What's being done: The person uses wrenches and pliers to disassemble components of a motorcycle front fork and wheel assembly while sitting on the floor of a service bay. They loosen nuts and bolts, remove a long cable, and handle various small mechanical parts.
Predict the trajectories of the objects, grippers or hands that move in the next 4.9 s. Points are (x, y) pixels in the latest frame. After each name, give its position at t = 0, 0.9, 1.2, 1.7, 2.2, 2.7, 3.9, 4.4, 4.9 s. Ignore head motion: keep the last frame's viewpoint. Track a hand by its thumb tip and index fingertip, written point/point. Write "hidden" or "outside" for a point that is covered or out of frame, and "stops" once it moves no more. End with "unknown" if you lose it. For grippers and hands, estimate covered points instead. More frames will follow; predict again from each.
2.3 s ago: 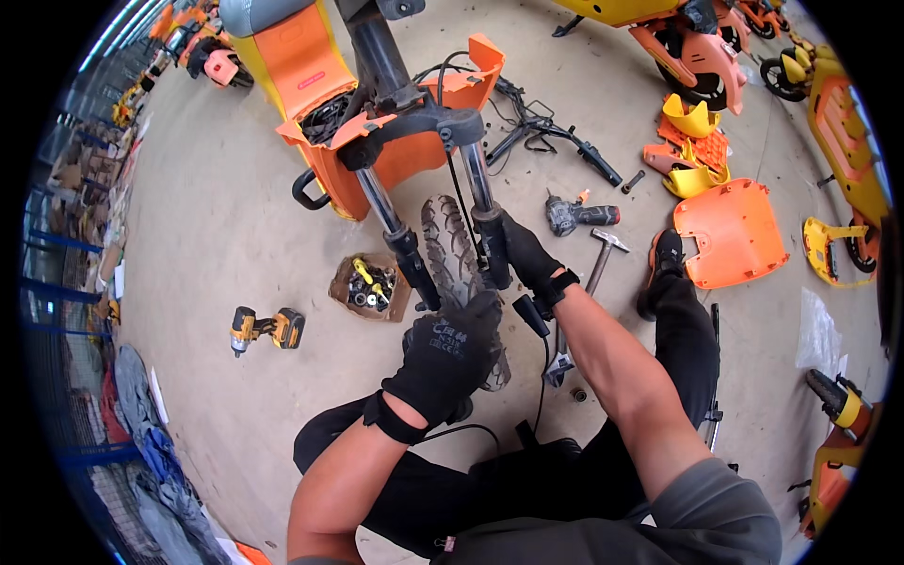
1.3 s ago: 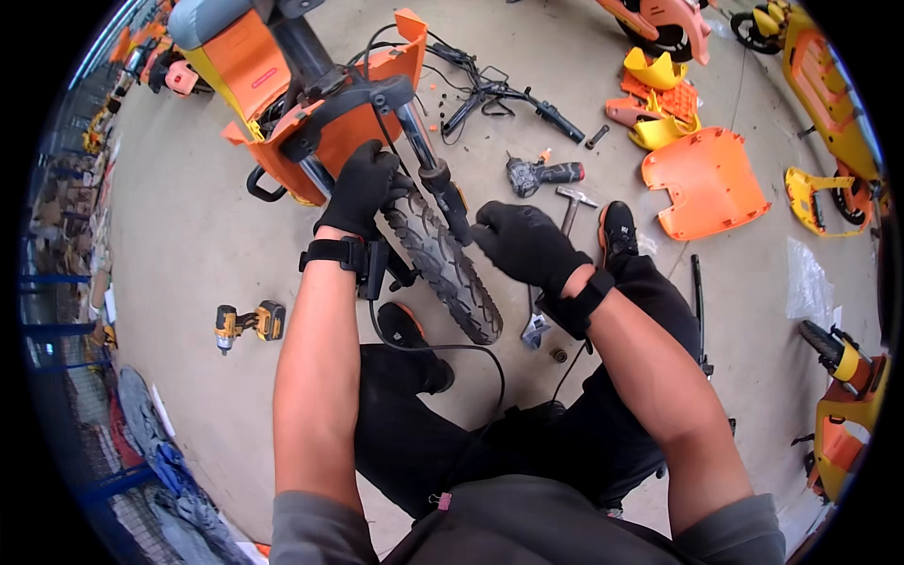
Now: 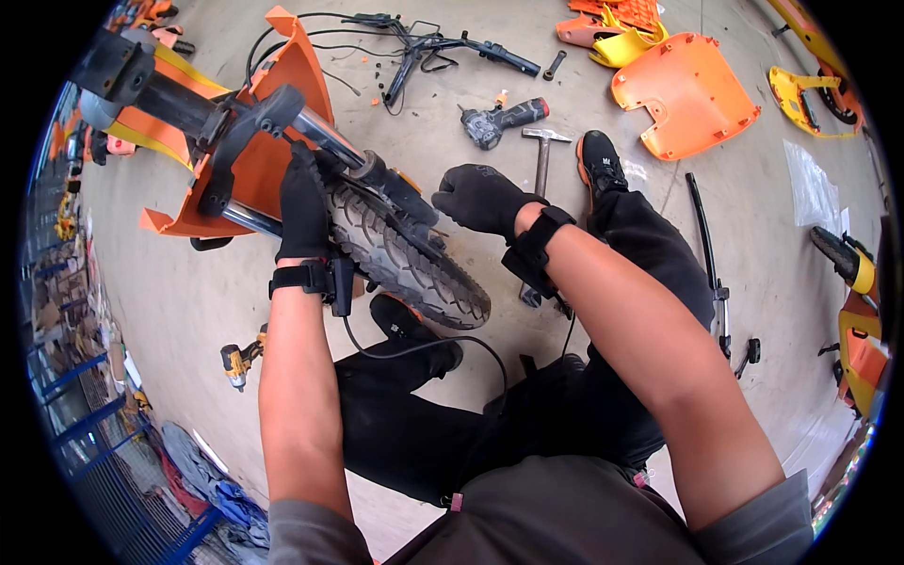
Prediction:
long black brake cable: (258, 45) (281, 141) (324, 176) (326, 161) (333, 163) (197, 75) (221, 75) (224, 47) (229, 35)
left hand: (300, 144)/(337, 155) (302, 153)/(335, 160) (316, 155)/(311, 138) (312, 158)/(314, 147) (318, 155)/(324, 153) (302, 148)/(310, 143) (282, 158)/(285, 136) (290, 145)/(290, 120) (317, 159)/(327, 158)
right hand: (438, 204)/(453, 202) (402, 211)/(393, 211) (390, 196)/(373, 186) (350, 158)/(336, 154) (362, 157)/(356, 165) (395, 203)/(387, 208) (345, 144)/(333, 156) (343, 169)/(336, 175) (305, 128)/(291, 129)

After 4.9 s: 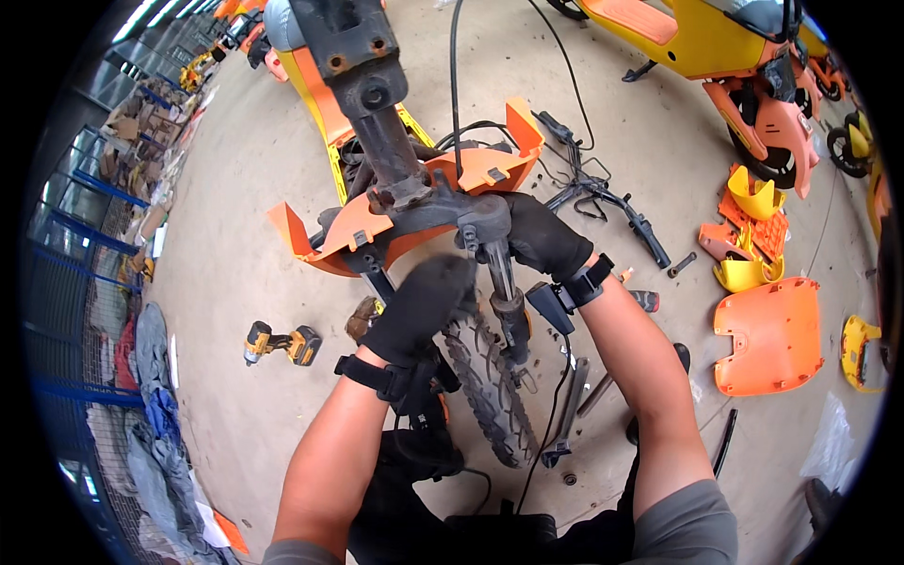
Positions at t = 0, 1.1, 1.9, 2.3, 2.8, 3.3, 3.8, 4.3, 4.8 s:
long black brake cable: (455, 78) outside (678, 105) (738, 39) (776, 194) (762, 229) (772, 217) (799, 254) (795, 318)
left hand: (471, 269)/(476, 269) (479, 246)/(484, 234) (484, 260)/(490, 259) (476, 305)/(481, 293) (537, 477)/(561, 443) (536, 522)/(549, 506) (528, 510)/(536, 507) (538, 502)/(547, 490) (528, 494)/(552, 475)
right hand: (477, 233)/(463, 222) (495, 38)/(493, 52) (755, 48)/(747, 24) (763, 217)/(753, 214) (734, 362)/(721, 347) (727, 389)/(706, 364) (691, 413)/(676, 390) (654, 459)/(639, 457) (677, 431)/(652, 429)

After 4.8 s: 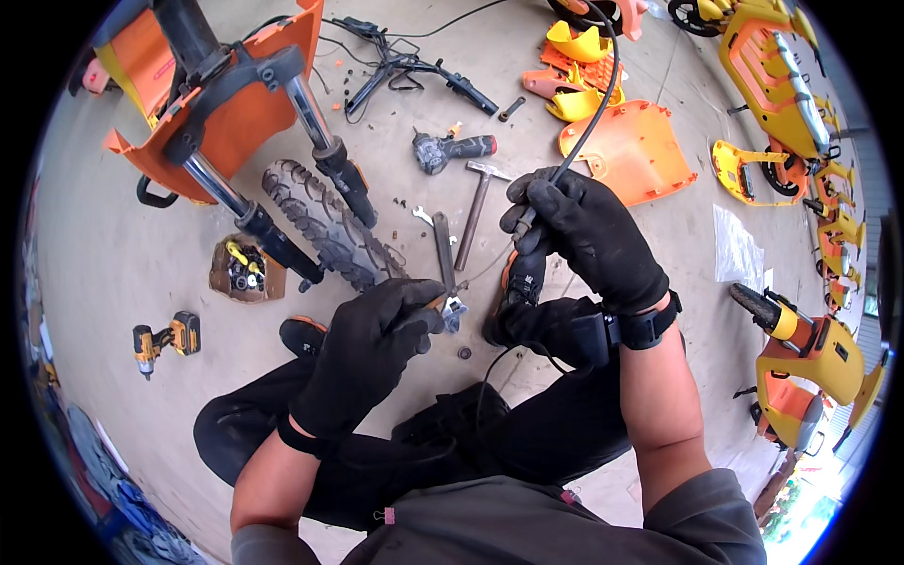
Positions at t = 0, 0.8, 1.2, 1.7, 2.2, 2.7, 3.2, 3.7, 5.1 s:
long black brake cable: (610, 42) (566, 19) (583, 136) (533, 83) (528, 101) (526, 109) (529, 94) (539, 79) (462, 198)
left hand: (422, 322)/(437, 291) (425, 324)/(430, 300) (428, 325)/(434, 300) (430, 323)/(431, 298) (427, 321)/(431, 298) (425, 321)/(429, 297) (431, 317)/(431, 290) (427, 317)/(428, 290) (351, 257)/(330, 261)
right hand: (539, 182)/(516, 199) (585, 188)/(592, 191) (631, 184)/(633, 186) (640, 165)/(638, 167) (632, 162)/(633, 164) (617, 169)/(617, 166) (620, 153)/(622, 155) (632, 129)/(637, 127) (421, 274)/(415, 258)

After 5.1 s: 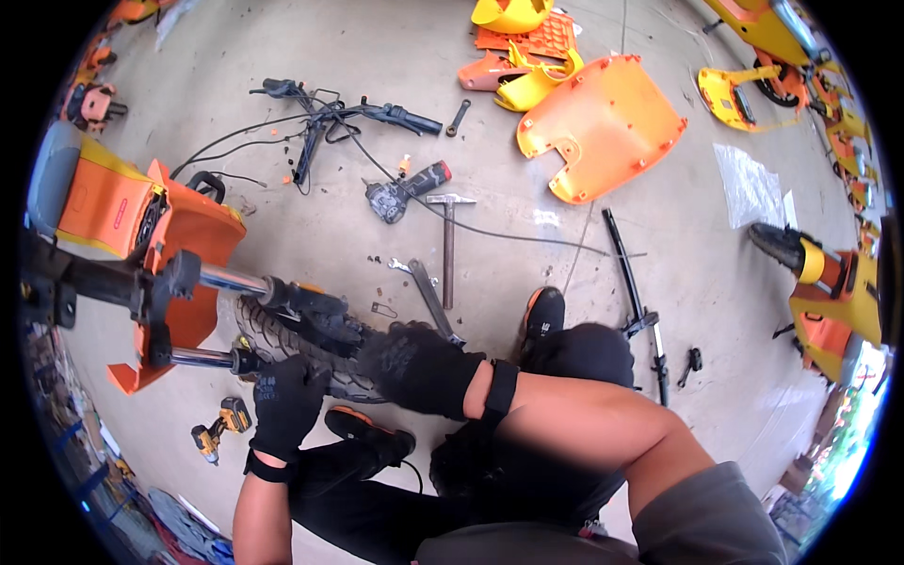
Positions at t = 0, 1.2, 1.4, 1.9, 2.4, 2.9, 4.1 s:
long black brake cable: (459, 225) (459, 225) (459, 225) (459, 225) (459, 225) (389, 146) (387, 117)
left hand: (325, 372)/(310, 381) (354, 306)/(351, 321) (361, 312)/(363, 328) (394, 219)/(395, 221) (297, 88)/(305, 93) (305, 101)/(307, 111) (298, 100)/(307, 94)
right hand: (382, 379)/(372, 365) (714, 108)/(716, 117) outside/(569, 0) outside/(307, 1) (267, 24)/(281, 25) (264, 98)/(284, 94) (279, 93)/(293, 92)

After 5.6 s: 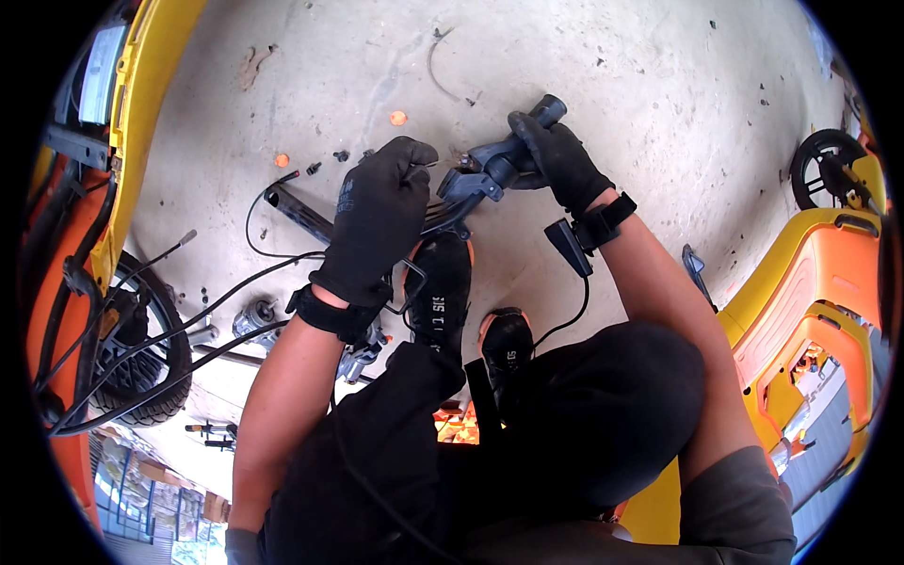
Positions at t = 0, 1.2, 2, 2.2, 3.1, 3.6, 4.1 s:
long black brake cable: (428, 169) (433, 163) (418, 158) (426, 156) (429, 139) stops
black handlebar with brake levers: (395, 247) (386, 242) (376, 247) (373, 246) (357, 253) stops
left hand: (418, 173)/(425, 158) (437, 159)/(439, 153) (443, 166)/(443, 163) (433, 162)/(434, 157) (436, 133)/(435, 127) (436, 138)/(433, 138) (438, 141)/(444, 134)
right hand: (516, 112)/(515, 143) (507, 150)/(495, 126) (505, 148)/(495, 129) (504, 148)/(495, 127) (470, 161)/(466, 142) stops

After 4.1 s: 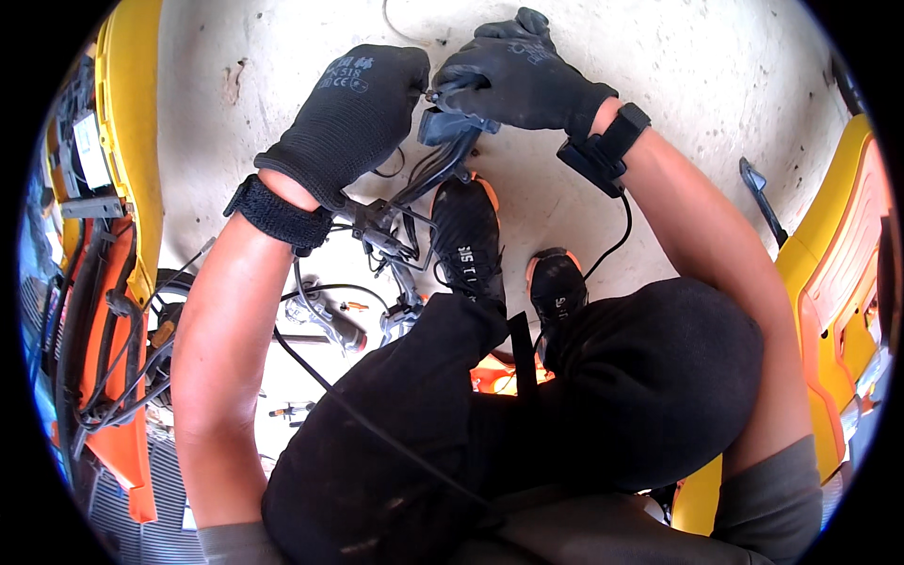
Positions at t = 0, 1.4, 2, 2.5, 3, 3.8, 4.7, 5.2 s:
long black brake cable: (425, 96) (390, 78) (406, 88) (410, 93) (458, 489) hidden hidden outside
left hand: (405, 90)/(412, 81) (388, 92)/(399, 82) (399, 104)/(420, 96) (390, 123)/(403, 130) (315, 247)/(352, 231) unknown
right hand: (451, 102)/(449, 86) (469, 82)/(449, 55) (505, 26)/(486, 10) (445, 53)/(431, 54) (321, 167)/(319, 140) unknown

